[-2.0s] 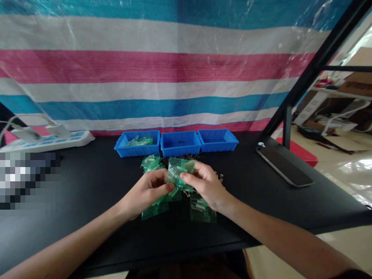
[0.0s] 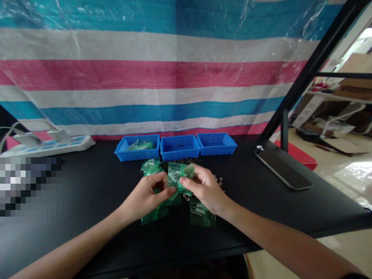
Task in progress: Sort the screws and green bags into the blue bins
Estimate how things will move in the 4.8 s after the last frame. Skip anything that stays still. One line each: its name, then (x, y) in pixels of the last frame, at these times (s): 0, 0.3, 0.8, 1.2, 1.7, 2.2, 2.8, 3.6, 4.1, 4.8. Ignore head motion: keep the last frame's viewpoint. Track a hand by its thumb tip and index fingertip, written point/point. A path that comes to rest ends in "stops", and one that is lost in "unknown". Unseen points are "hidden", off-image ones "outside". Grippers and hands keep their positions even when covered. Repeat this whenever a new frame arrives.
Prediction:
small green plastic bag of parts: (180, 177) (179, 178) (178, 181) (178, 180) (178, 180) (178, 181) (178, 180) (181, 174) (172, 184) (129, 140)
left hand: (177, 188)/(170, 193) (177, 190)/(175, 192) stops
right hand: (180, 179)/(183, 180) (179, 179)/(183, 182) (177, 182)/(180, 183) (178, 181)/(182, 182) (179, 182)/(181, 181) (179, 184)/(180, 182) (179, 182)/(183, 183) (182, 177)/(185, 179) (184, 185)/(173, 184) (180, 187)/(172, 181)

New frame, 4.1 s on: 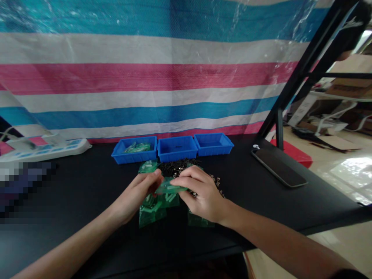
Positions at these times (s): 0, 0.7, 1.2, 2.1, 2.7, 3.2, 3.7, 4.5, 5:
small green plastic bag of parts: (169, 186) (125, 143) (130, 148) (130, 148) (130, 148) (130, 148) (130, 148) hidden hidden
green plastic bag with white parts: (199, 220) (199, 220) (199, 220) (199, 220) (199, 220) (199, 220) (199, 220) (199, 220) (185, 212)
left hand: (163, 170)/(161, 187) (123, 146)/(122, 149) (127, 149)/(123, 147) (137, 155)/(133, 149) (153, 166)/(152, 157) (155, 170)/(155, 162) (156, 171)/(156, 164) (157, 172)/(157, 165) (158, 172)/(158, 167)
right hand: (181, 186)/(170, 186) (176, 189)/(169, 183) (173, 193)/(169, 189) (181, 181)/(178, 175) (197, 183)/(191, 158) (196, 183)/(189, 159) (195, 189)/(184, 168) (197, 228)/(193, 214) (193, 215)/(195, 216)

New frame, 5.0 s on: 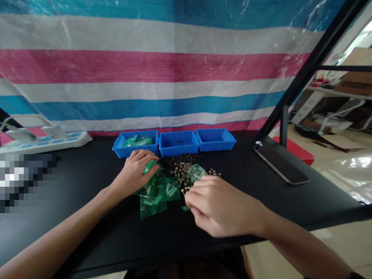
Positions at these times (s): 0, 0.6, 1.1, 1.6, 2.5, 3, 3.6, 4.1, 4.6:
green plastic bag with white parts: (187, 206) (181, 178) (179, 182) (179, 182) (179, 200) (180, 199) (180, 193) (188, 201) (187, 202)
left hand: (159, 166)/(159, 161) (171, 177)/(170, 181) (169, 175)/(166, 181) (170, 176)/(167, 183) (170, 181)/(173, 185) (175, 185)/(173, 188) (171, 180)/(172, 185) (165, 193)/(173, 198) (169, 192)/(169, 193)
right hand: (194, 209)/(196, 210) (188, 170)/(192, 172) (183, 175)/(182, 175) (184, 172)/(184, 175) (175, 187)/(173, 191) (176, 188)/(174, 194) (177, 182)/(176, 186) (177, 185)/(178, 180) (176, 187)/(177, 181)

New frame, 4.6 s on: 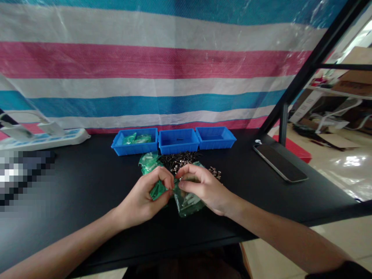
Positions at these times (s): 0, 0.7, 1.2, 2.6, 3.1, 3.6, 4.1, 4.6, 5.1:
green plastic bag with white parts: (188, 200) (188, 201) (189, 205) (188, 204) (190, 201) (189, 200) (189, 208) (185, 190) (182, 176)
left hand: (169, 190)/(170, 191) (173, 192)/(169, 189) (172, 197)/(170, 197) (171, 195)/(171, 200) (173, 192)/(176, 188) (172, 193)/(173, 197) (171, 192)/(174, 194) (169, 187)/(166, 192) (170, 172)/(176, 177)
right hand: (177, 185)/(178, 179) (178, 186)/(178, 178) (178, 190)/(177, 181) (178, 189)/(177, 180) (180, 183)/(181, 175) (181, 184)/(180, 176) (178, 194)/(175, 183) (183, 185)/(177, 172) (188, 183)/(182, 194)

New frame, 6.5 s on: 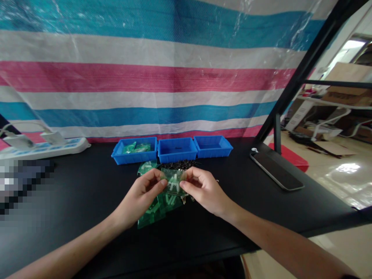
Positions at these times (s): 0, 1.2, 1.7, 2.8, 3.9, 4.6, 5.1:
green plastic bag with white parts: (174, 182) (176, 194) (178, 198) (181, 202) (182, 206) (174, 203) (174, 203)
left hand: (168, 179)/(164, 186) (171, 183)/(164, 183) (171, 184)/(168, 184) (174, 189)/(172, 197) (174, 188)/(171, 201) (173, 189)/(170, 199) (172, 194)/(171, 201)
right hand: (180, 184)/(182, 184) (176, 188)/(177, 182) (177, 187)/(175, 186) (178, 188)/(175, 189) (174, 193)/(179, 187) (179, 193)/(173, 189) (179, 192)/(175, 194)

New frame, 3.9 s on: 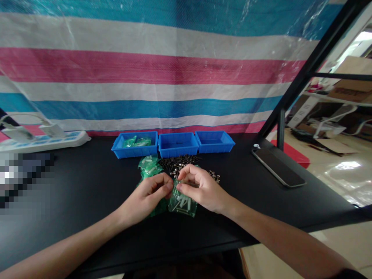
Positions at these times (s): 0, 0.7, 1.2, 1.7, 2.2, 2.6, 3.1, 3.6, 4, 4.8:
green plastic bag with white parts: (183, 201) (175, 197) (175, 197) (175, 197) (175, 197) (175, 197) (176, 193) stops
left hand: (175, 182)/(171, 195) (174, 184)/(171, 193) (173, 188)/(172, 195) (172, 188)/(173, 194) (171, 189)/(173, 193) (171, 190)/(173, 195) (170, 191)/(177, 188) (170, 191)/(179, 187) stops
right hand: (175, 187)/(180, 181) (180, 187)/(174, 183) (179, 186)/(176, 188) (179, 185)/(178, 190) (179, 186)/(180, 191) (180, 186)/(179, 192) (182, 182)/(182, 187) stops

